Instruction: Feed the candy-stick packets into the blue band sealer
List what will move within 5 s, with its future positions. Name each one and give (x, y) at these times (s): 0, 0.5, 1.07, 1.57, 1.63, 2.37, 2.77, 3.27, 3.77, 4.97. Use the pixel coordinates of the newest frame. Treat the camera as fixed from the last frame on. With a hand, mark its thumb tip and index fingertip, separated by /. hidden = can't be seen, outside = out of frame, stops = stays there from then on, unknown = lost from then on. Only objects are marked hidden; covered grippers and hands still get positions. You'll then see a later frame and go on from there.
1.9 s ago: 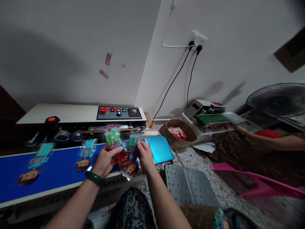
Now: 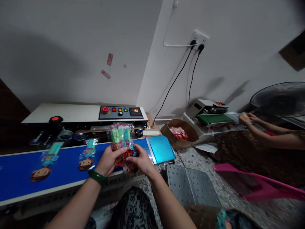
bunch of candy-stick packets: (122, 146) (124, 149) (115, 145) (113, 143) (113, 143) (123, 146) (124, 148) (120, 147) (116, 146) (121, 148)
candy-stick packet: hidden hidden (148, 146) (136, 146) (136, 146) (136, 146) (136, 146) hidden hidden hidden
candy-stick packet: hidden hidden (153, 144) (149, 144) (149, 143) (101, 152) (101, 152) (101, 152) hidden hidden
candy-stick packet: hidden hidden hidden hidden hidden hidden (136, 143) (149, 145) (132, 148) (132, 148)
left hand: (127, 147)/(126, 143) (128, 148)/(128, 144) (122, 144)/(119, 141) (119, 144)/(118, 141) (119, 144)/(117, 141) (127, 147)/(125, 142) (130, 149)/(127, 144) (128, 148)/(123, 146) (124, 145)/(120, 142) (128, 148)/(126, 141)
right hand: (127, 159)/(129, 148) (134, 154)/(135, 148) (150, 142)/(154, 140) (147, 139)/(149, 139) (147, 139)/(148, 140) (131, 148)/(130, 141) (140, 142)/(140, 140) (150, 141)/(153, 139) (139, 141)/(140, 137) (132, 147)/(132, 141)

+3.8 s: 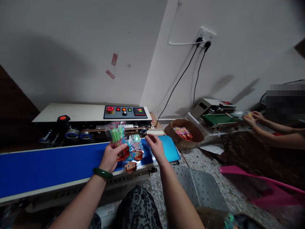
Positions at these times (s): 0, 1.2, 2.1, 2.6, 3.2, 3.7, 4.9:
bunch of candy-stick packets: (120, 145) (125, 147) (123, 144) (130, 149) (128, 153) hidden hidden
candy-stick packet: hidden (134, 148) (37, 158) hidden hidden hidden hidden
candy-stick packet: hidden hidden (155, 145) (126, 150) (74, 157) (74, 157) hidden
candy-stick packet: hidden hidden hidden (140, 146) (145, 146) (110, 148) hidden
candy-stick packet: hidden hidden hidden hidden hidden (131, 159) (152, 153)
left hand: (128, 144)/(124, 141) (132, 147)/(130, 140) (128, 143)/(125, 140) (136, 148)/(134, 142) (129, 142)/(131, 142) (129, 144)/(131, 142) (131, 143)/(132, 144)
right hand: (143, 140)/(144, 137) (136, 146)/(135, 140) (153, 142)/(154, 142) (139, 145)/(138, 141) (147, 139)/(149, 140) (129, 159)/(129, 156) (147, 149)/(149, 149)

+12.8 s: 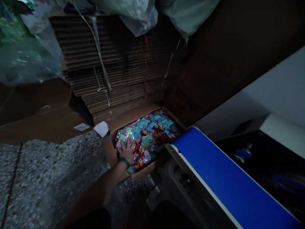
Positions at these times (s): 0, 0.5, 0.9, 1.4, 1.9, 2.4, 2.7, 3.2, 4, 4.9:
left hand: (137, 151)/(134, 140) (145, 153)/(136, 144) unknown

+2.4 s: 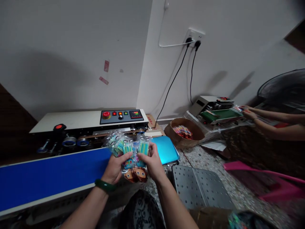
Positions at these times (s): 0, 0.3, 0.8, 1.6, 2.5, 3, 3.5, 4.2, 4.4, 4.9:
bunch of teal candy-stick packets: (129, 156) (121, 152) (126, 156) (114, 153) (55, 149) outside (31, 174) (113, 167) (118, 166) (111, 152)
candy-stick packet: hidden (148, 155) (141, 157) (154, 143) (108, 152) (74, 155) (79, 161) hidden hidden hidden
candy-stick packet: hidden hidden hidden hidden hidden hidden hidden (132, 151) (138, 154) (152, 149)
left hand: (132, 152)/(130, 142) (129, 149)/(126, 141) (131, 154)/(131, 144) (120, 152)/(119, 147) (64, 147)/(68, 144) outside unknown
right hand: (140, 154)/(144, 145) (146, 150)/(147, 145) (139, 152)/(140, 146) (153, 142)/(155, 142) (108, 159)/(101, 149) (54, 176)/(55, 175) (72, 197)/(76, 192) (129, 157)/(130, 152) (135, 157)/(135, 151) (151, 143)/(153, 144)

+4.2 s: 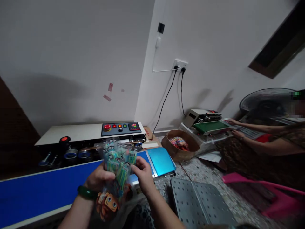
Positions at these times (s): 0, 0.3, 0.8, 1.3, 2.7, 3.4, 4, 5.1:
bunch of teal candy-stick packets: (116, 175) (120, 174) (113, 162) (110, 158) (117, 157) (115, 156) (122, 159) (117, 158)
candy-stick packet: (132, 160) (137, 162) (150, 160) (140, 159) hidden hidden hidden hidden
candy-stick packet: hidden hidden hidden hidden (151, 155) (115, 163) (71, 173) hidden
left hand: (116, 176)/(127, 158) (121, 174)/(132, 156) (118, 159)/(121, 149) (116, 156)/(114, 155) (123, 153)/(122, 153) (121, 153)/(120, 149) (128, 156)/(128, 150) (124, 156)/(124, 149)
right hand: (130, 165)/(130, 162) (135, 165)/(135, 160) (149, 154)/(151, 155) (140, 150)/(143, 152) (150, 153)/(152, 151) (128, 161)/(129, 157) (129, 162)/(133, 151) (137, 150)/(138, 149)

